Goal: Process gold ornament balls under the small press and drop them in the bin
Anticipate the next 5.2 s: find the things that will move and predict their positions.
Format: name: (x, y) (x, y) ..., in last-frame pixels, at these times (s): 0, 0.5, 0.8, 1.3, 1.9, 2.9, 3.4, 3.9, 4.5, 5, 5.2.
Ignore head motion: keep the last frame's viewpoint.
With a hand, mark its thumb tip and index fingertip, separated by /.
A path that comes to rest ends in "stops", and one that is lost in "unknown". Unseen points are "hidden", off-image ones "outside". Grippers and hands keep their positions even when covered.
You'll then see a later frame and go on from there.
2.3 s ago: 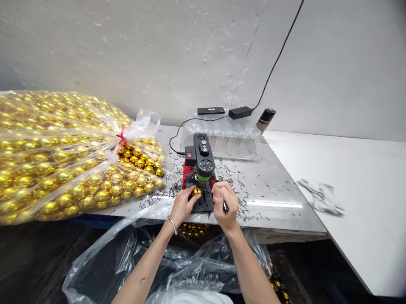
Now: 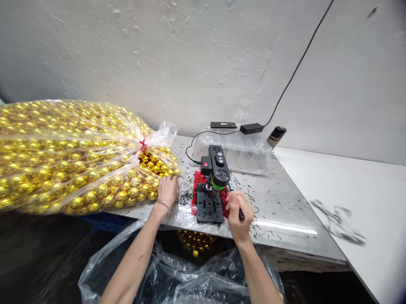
black press lever handle: (241, 215) (240, 217) (240, 217) (241, 217) (244, 213) (229, 223) (244, 212) (240, 215) (241, 216) (245, 210) (243, 213)
gold ornament ball: hidden hidden (193, 196) (203, 198) (210, 200) (211, 202) (210, 240) hidden hidden hidden hidden
gold ornament ball: hidden hidden hidden hidden hidden hidden hidden hidden (174, 179) (208, 199) (208, 201)
right hand: (233, 198)/(230, 211) (233, 200)/(228, 212) (233, 201)/(228, 212) (233, 200)/(228, 210) (235, 196)/(229, 205) (226, 212)/(221, 218) (235, 194)/(231, 207) (233, 198)/(229, 210) (233, 199)/(229, 209) (236, 192)/(232, 204) (234, 196)/(229, 206)

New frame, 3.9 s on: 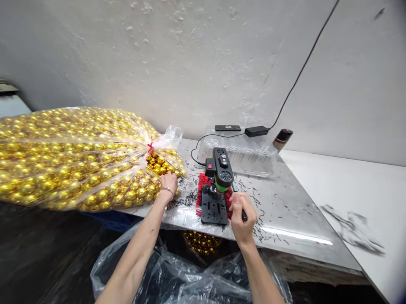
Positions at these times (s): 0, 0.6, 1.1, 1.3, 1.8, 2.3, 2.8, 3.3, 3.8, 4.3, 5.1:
black press lever handle: (244, 215) (245, 216) (248, 210) (246, 213) (246, 216) (245, 218) (231, 222) (250, 210) (244, 216) stops
gold ornament ball: hidden (179, 180) (212, 200) (212, 203) (213, 203) (215, 203) (215, 202) (214, 210) hidden hidden hidden
gold ornament ball: hidden hidden hidden hidden hidden hidden hidden hidden hidden (186, 188) (197, 200)
left hand: (175, 180)/(176, 178) (184, 178)/(181, 175) (215, 202)/(212, 197) (214, 206)/(212, 198) (214, 207)/(213, 199) (216, 206)/(214, 199) (216, 207)/(215, 199) (217, 218)/(215, 208) (181, 181)/(181, 178) (183, 191)/(190, 188) (195, 196)/(197, 192)
right hand: (236, 199)/(233, 211) (236, 199)/(232, 210) (239, 193)/(235, 204) (238, 197)/(233, 206) (237, 199)/(233, 209) (236, 202)/(232, 212) (230, 214)/(225, 218) (240, 193)/(237, 206) (237, 200)/(233, 211) stops

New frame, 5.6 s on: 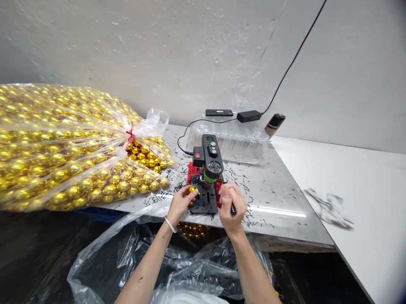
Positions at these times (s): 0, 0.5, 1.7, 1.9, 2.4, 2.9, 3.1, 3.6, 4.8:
black press lever handle: (233, 209) (233, 210) (239, 198) (237, 206) (233, 209) (232, 210) (232, 210) (232, 210) (231, 213)
gold ornament ball: (193, 190) (204, 194) (201, 195) (203, 235) hidden hidden hidden hidden hidden
gold ornament ball: hidden hidden hidden hidden hidden hidden (178, 185) (200, 191) (204, 194)
left hand: (198, 191)/(195, 187) (206, 197)/(205, 188) (205, 203)/(203, 193) (204, 237)/(206, 222) (173, 161)/(172, 165) unknown
right hand: (226, 192)/(222, 205) (226, 193)/(221, 205) (229, 184)/(225, 198) (227, 187)/(223, 200) (225, 192)/(221, 203) (225, 194)/(219, 202) stops

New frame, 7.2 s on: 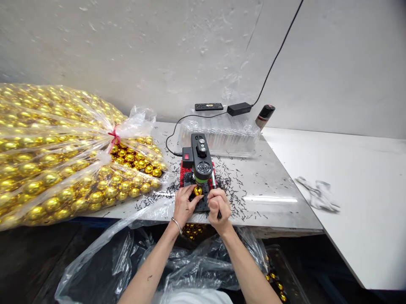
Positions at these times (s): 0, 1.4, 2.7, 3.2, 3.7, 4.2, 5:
black press lever handle: (219, 214) (223, 208) (225, 210) (218, 214) (228, 202) (223, 209) (223, 209)
left hand: (200, 194)/(198, 186) (162, 173)/(161, 171) (200, 194)/(198, 186) (201, 195)/(199, 186) (200, 198)/(199, 188) (171, 186)/(175, 180) (179, 188)/(179, 181)
right hand: (214, 202)/(208, 208) (216, 192)/(211, 204) (216, 194)/(211, 204) (215, 203)/(209, 207) (218, 187)/(215, 201) (216, 193)/(211, 206) (216, 194)/(211, 206)

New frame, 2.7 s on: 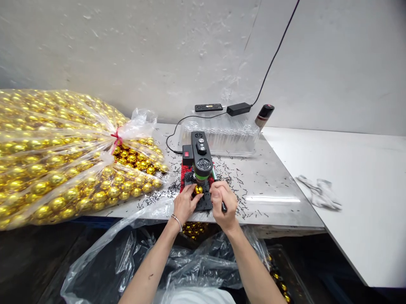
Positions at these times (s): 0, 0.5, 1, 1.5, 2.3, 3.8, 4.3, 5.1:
black press lever handle: (224, 207) (218, 211) (227, 199) (223, 206) (223, 206) (215, 211) (225, 204) (223, 206)
gold ornament ball: hidden hidden hidden hidden (179, 188) (199, 191) (197, 225) hidden
left hand: (200, 193)/(199, 185) (202, 194)/(199, 186) (201, 197)/(199, 187) (172, 186)/(176, 180) (180, 187)/(179, 181) (201, 194)/(199, 185) (195, 223)/(193, 208) (167, 182)/(170, 176)
right hand: (215, 191)/(210, 201) (215, 200)/(209, 205) (218, 185)/(214, 198) (215, 191)/(211, 203) (215, 191)/(211, 203) (212, 201)/(208, 207) (216, 187)/(213, 200) (215, 191)/(210, 201)

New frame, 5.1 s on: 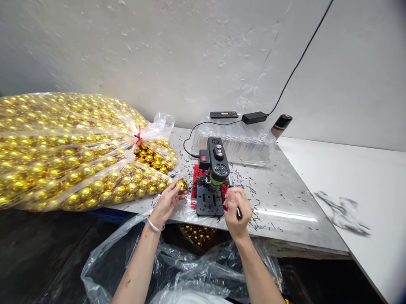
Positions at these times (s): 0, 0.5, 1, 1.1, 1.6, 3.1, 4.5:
black press lever handle: (239, 213) (238, 213) (238, 214) (238, 214) (232, 218) (239, 213) (239, 214)
gold ornament ball: (181, 186) (199, 194) (210, 194) (210, 195) (210, 195) hidden hidden
left hand: (181, 184)/(183, 178) (203, 195)/(202, 188) (211, 197)/(210, 190) (212, 197)/(210, 190) (212, 198)/(210, 191) (169, 174)/(169, 173) (209, 197)/(206, 189)
right hand: (231, 197)/(225, 207) (231, 197)/(225, 207) (231, 198)/(225, 206) (231, 198)/(225, 207) (230, 207)/(222, 211) (231, 197)/(228, 209) (230, 197)/(226, 208)

